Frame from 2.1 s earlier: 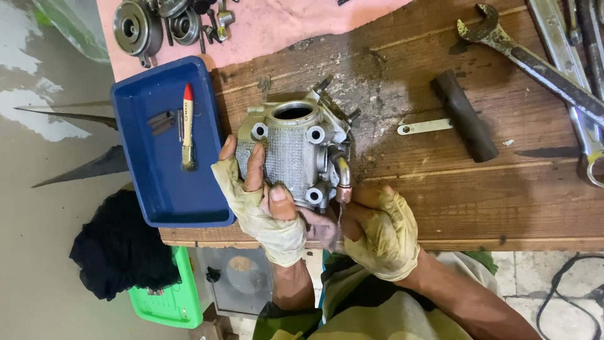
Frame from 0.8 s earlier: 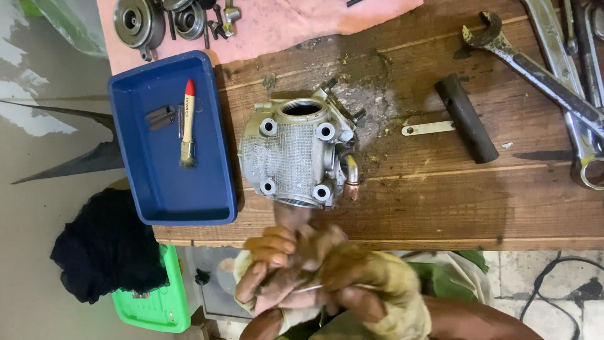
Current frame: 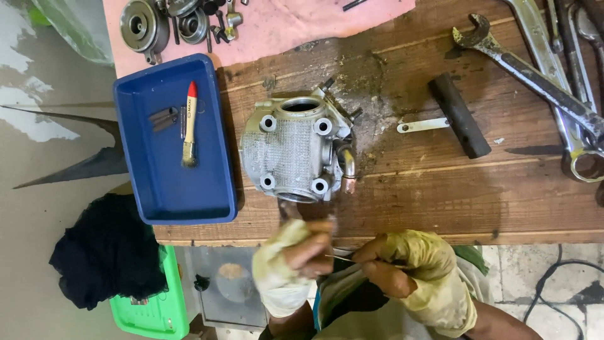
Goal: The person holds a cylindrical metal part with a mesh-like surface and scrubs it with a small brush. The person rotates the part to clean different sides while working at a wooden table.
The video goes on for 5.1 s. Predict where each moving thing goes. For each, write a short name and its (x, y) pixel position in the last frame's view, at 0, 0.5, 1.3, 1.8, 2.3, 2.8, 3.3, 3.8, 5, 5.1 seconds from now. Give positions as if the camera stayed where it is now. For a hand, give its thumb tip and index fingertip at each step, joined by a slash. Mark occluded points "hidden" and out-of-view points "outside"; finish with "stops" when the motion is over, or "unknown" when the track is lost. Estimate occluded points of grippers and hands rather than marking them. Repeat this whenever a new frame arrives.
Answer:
small dirty pink rag: (307, 219) (304, 219) (317, 246) (324, 233) stops
thin metal wire pick: (347, 260) (350, 262) (379, 206) (358, 213) hidden hidden hidden hidden (344, 202) (344, 201)
left hand: (324, 258)/(320, 236) (337, 247)/(322, 251) (268, 231)/(252, 234) (300, 192)/(238, 176) (293, 191)/(238, 177) (290, 191)/(238, 176) (290, 188)/(233, 170) stops
right hand: (372, 263)/(359, 263) (368, 268)/(360, 266) (358, 207)/(367, 203) (353, 204)/(351, 205) (375, 198)/(368, 197) (364, 195)/(357, 200) (347, 201)/(349, 198) (353, 193)/(354, 190) (345, 216)/(351, 210) (348, 206)/(357, 205)

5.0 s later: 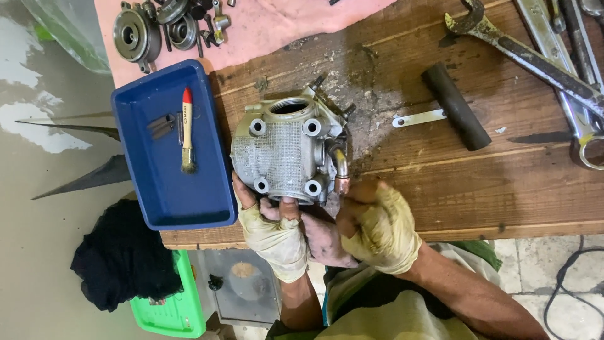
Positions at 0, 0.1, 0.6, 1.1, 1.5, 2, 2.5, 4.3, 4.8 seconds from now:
thin metal wire pick: (339, 204) (339, 204) (339, 204) (341, 203) (341, 199) (340, 197) (344, 197) hidden (377, 174)
right hand: (340, 219)/(346, 212) (343, 209)/(352, 207) (342, 211)/(346, 200) (344, 204)/(347, 203) (346, 201)/(347, 201) (345, 201)/(348, 198) (341, 204)/(344, 204) (361, 202)/(362, 216) (354, 175)/(352, 170)

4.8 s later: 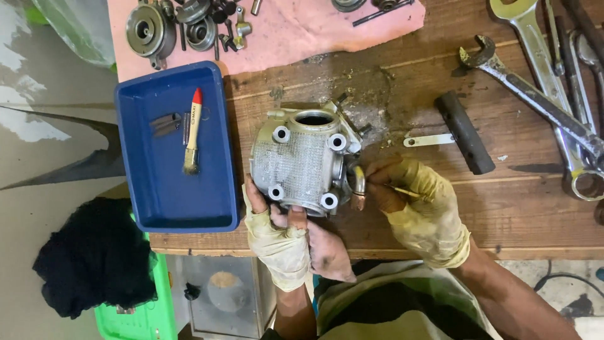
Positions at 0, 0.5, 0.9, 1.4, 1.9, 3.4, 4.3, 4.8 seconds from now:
left hand: (292, 202)/(245, 183) (289, 203)/(247, 184) (282, 206)/(246, 186) (294, 206)/(246, 186) (278, 206)/(246, 184) stops
right hand: (373, 188)/(372, 183) (365, 188)/(367, 181) (364, 185)/(369, 180) (367, 182)/(372, 179) (372, 188)/(372, 184) (371, 191)/(371, 195) (364, 189)/(364, 191) (366, 193)/(369, 195)

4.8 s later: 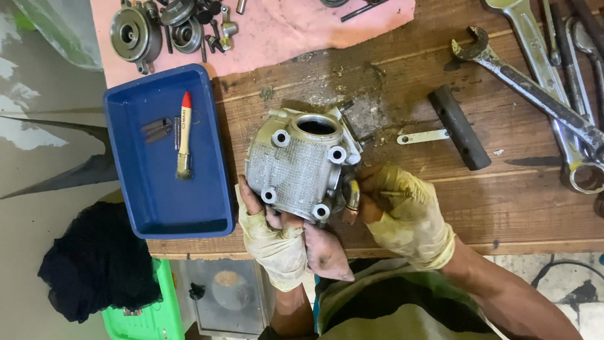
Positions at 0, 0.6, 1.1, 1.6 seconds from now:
right hand: (358, 195)/(361, 197) (354, 194)/(356, 195) (359, 188)/(361, 184) (368, 195)/(361, 190)

